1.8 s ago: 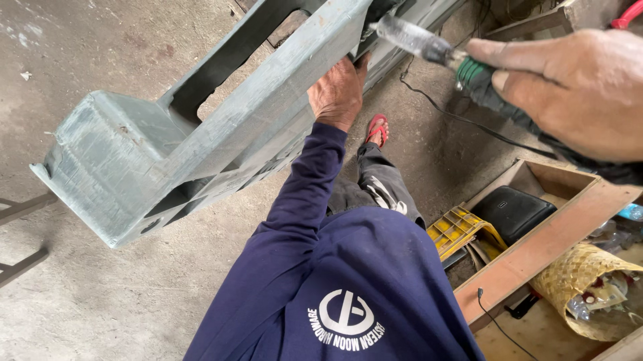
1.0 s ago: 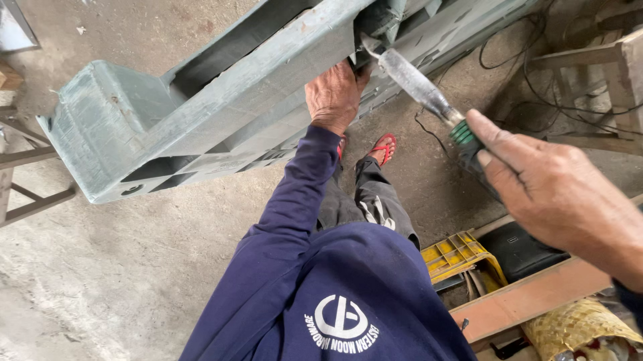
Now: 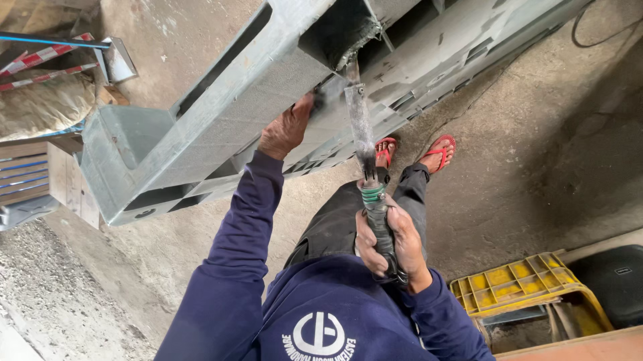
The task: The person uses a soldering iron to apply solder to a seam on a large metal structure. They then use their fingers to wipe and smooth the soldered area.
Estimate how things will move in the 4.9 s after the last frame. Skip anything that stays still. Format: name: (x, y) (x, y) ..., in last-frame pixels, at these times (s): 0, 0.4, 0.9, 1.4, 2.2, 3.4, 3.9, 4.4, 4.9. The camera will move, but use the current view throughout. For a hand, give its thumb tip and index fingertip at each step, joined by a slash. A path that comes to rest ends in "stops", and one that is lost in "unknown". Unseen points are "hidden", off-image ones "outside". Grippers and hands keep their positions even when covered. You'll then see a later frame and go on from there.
soldering iron with green collar: (373, 193) (375, 196) (402, 167) (397, 173) (409, 156) (381, 113) (355, 136) (361, 110) (367, 103)
left hand: (296, 109)/(310, 91) (301, 111)/(311, 90) (304, 113)/(312, 91) (311, 108)/(320, 85) (321, 101)/(314, 96) (355, 79)/(338, 72) (358, 80)/(337, 65) (360, 70)/(342, 65) (356, 68)/(340, 60)
right hand: (398, 207)/(360, 183) (392, 215)/(368, 186) (397, 183)/(415, 151) (389, 188)/(411, 155) (425, 210)/(434, 145) (397, 150)/(411, 101) (364, 171)/(382, 116) (371, 149)/(393, 95) (375, 128)/(390, 87)

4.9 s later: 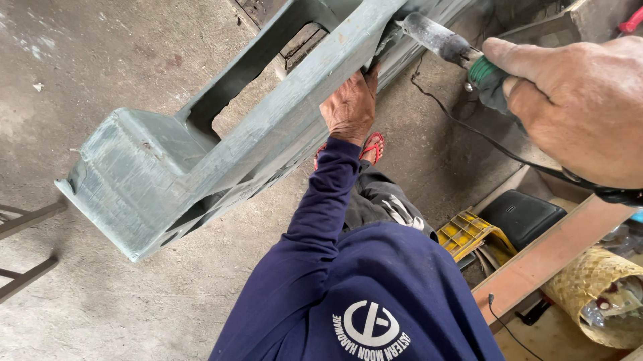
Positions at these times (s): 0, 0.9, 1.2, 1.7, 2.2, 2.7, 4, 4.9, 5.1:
soldering iron with green collar: (480, 70) (481, 100) (506, 90) (490, 123) (487, 123) (449, 107) (431, 153) (399, 154) (401, 154)
left hand: (378, 70)/(357, 65) (381, 68)/(358, 60) (381, 67)/(357, 64) (379, 72)/(354, 62) (373, 84)/(345, 73) (364, 81)/(339, 69) (358, 94)/(336, 77) (355, 106)/(339, 98) (350, 112)/(338, 104)
right hand: (512, 84)/(496, 53) (511, 122)/(494, 76) (545, 116)/(528, 72) (514, 149)/(501, 98) (514, 155)/(506, 105) (484, 126)/(465, 91) (434, 173)/(445, 137) (396, 166)/(405, 139) (397, 165)/(410, 138)

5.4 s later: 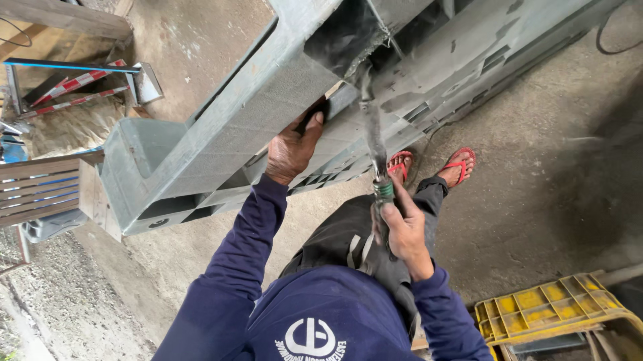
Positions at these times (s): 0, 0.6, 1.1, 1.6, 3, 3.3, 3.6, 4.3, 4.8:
soldering iron with green collar: (383, 187) (374, 209) (383, 226) (379, 209) (480, 143) (455, 95) (422, 78) (446, 62) (449, 57)
small crumpled gray rag: hidden hidden hidden hidden hidden (207, 128) (250, 66) (263, 41) (284, 35)
left hand: (322, 120)/(319, 105) (317, 120)/(314, 114) (317, 116)/(314, 113) (310, 110)/(307, 105) unknown
right hand: (384, 203)/(385, 173) (402, 220)/(357, 202) (390, 249)/(382, 214) (387, 254)/(388, 200) (505, 185)/(505, 112) (490, 135)/(470, 53) (459, 111)/(432, 32) (475, 93)/(454, 11) (479, 90)/(456, 7)

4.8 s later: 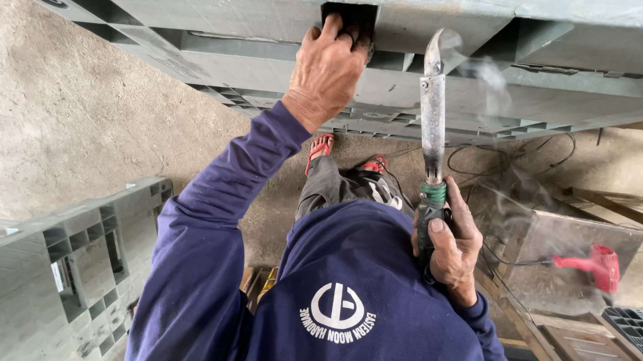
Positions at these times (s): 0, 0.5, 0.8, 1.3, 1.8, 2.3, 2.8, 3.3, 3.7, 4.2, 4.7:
small crumpled gray rag: (368, 52) (333, 57) (368, 56) (361, 55) (353, 55) (354, 49) (295, 42) (363, 50) (387, 56) (415, 64) (410, 63)
left hand: (353, 58)/(357, 40) (336, 74)/(328, 52) (362, 65)/(364, 41) (356, 63)/(359, 42) (351, 62)/(344, 43) (333, 68)/(341, 43) (304, 61)/(293, 44) (348, 65)/(355, 40) (368, 66)/(368, 51) (408, 76)/(411, 49) (401, 73)/(408, 52)
right hand: (436, 221)/(450, 178) (434, 221)/(448, 179) (432, 219)/(445, 175) (435, 219)/(446, 176) (437, 219)/(449, 175) (434, 217)/(447, 174) (437, 215)/(447, 172) (433, 219)/(446, 179) (422, 225)/(444, 185) (413, 227)/(423, 194) (416, 224)/(419, 190)

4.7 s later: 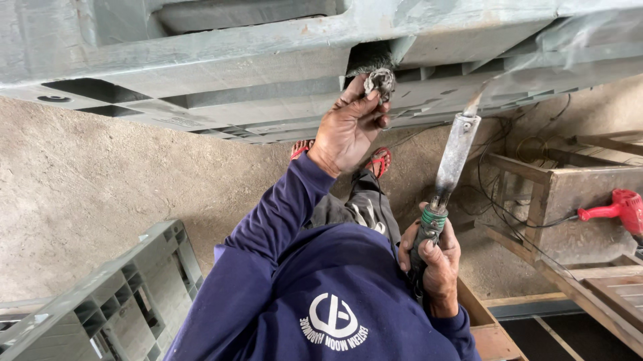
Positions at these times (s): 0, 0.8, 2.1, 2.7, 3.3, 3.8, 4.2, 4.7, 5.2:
soldering iron with green collar: (434, 218) (439, 231) (432, 172) (424, 174) (414, 171) (412, 242) (417, 241) (427, 237) (466, 242)
small crumpled gray rag: (380, 82) (375, 89) (364, 86) (367, 93) (358, 94) (372, 103) (382, 111) (369, 166) (452, 186)
left hand: (374, 95)/(375, 71) (368, 86)/(365, 88) (359, 85)/(359, 90) (359, 89)/(362, 93) (360, 92)/(362, 92) (366, 110)/(365, 104) (373, 123)/(383, 118) (375, 165)/(381, 167) (438, 199)/(470, 184)
right hand: (429, 244)/(424, 203) (425, 253)/(432, 216) (441, 208)/(462, 160) (434, 204)/(452, 159) (421, 208)/(444, 162) (412, 266)/(430, 228) (415, 263)/(432, 233) (425, 258)/(442, 230) (455, 264)/(474, 232)

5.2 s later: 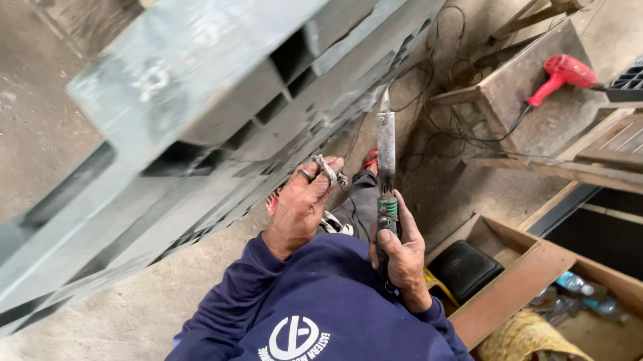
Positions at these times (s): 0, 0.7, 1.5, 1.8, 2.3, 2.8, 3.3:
soldering iron with green collar: (387, 207) (479, 148) (473, 90) (506, 9) outside outside outside
small crumpled gray rag: (328, 171) (393, 136) (420, 75) (448, 21) outside outside outside
left hand: (329, 187)/(341, 161) (405, 147)/(395, 131) (428, 75)/(439, 60) (450, 16)/(453, 3) outside outside outside
right hand: (382, 232)/(394, 192) (465, 175)/(494, 131) (454, 112)/(486, 73) (488, 35)/outside outside outside outside

